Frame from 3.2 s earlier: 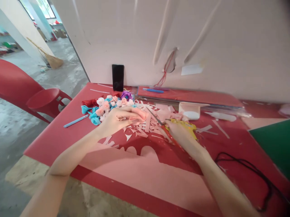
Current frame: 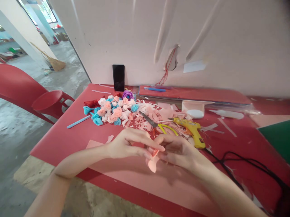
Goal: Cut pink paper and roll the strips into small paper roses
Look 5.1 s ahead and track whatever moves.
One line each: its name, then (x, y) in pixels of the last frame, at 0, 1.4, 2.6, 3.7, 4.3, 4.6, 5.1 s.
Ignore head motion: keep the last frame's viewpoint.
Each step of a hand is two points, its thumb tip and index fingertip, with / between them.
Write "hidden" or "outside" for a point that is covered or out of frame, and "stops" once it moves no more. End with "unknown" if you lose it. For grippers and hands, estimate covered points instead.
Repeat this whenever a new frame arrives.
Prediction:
stack of cut pink paper pieces: (154, 159) (154, 128) hidden hidden hidden hidden hidden
left hand: (155, 159)/(166, 152) (150, 131)/(142, 133) (154, 168)/(159, 168) (155, 173)/(162, 172) (161, 190)/(172, 184) (161, 188)/(171, 180) (163, 185)/(171, 176)
right hand: (156, 152)/(156, 152) (159, 128)/(157, 130) (171, 154)/(170, 154) (173, 159)/(174, 163) (170, 158)/(172, 162) (170, 158)/(173, 163) (170, 156)/(173, 162)

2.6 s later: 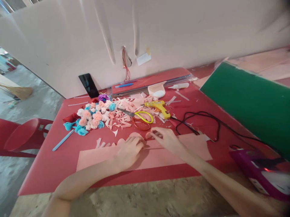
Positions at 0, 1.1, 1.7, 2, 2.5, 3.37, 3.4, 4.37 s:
light blue pen-shaped tool: (63, 140) (63, 140) (63, 140) (63, 140) (63, 140) (63, 140) (63, 140) (98, 157)
left hand: (141, 149)/(144, 147) (143, 153)/(148, 149) (150, 163)/(156, 155) (150, 162)/(155, 153) (150, 159)/(154, 150) (150, 160)/(155, 149) (148, 159)/(154, 149) (90, 158)/(95, 154)
right hand: (149, 132)/(149, 133) (153, 136)/(155, 138) (151, 137)/(154, 139) (151, 137)/(154, 139) (150, 135)/(154, 138) (151, 135)/(153, 137) stops

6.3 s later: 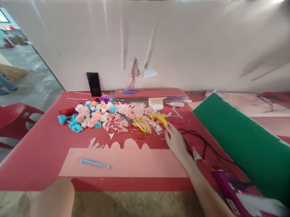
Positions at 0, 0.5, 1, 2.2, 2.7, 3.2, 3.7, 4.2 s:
yellow hot glue gun: (161, 118) (162, 119) (169, 118) (172, 120) stops
thin wooden stick: hidden hidden hidden hidden hidden hidden (131, 121) (133, 147)
right hand: (162, 130)/(163, 125) (165, 126)/(167, 123) (170, 124)/(173, 121) (144, 131)/(146, 129) (129, 119)/(131, 117) (122, 110)/(124, 108) (130, 125)/(131, 130) (132, 143)/(132, 150)

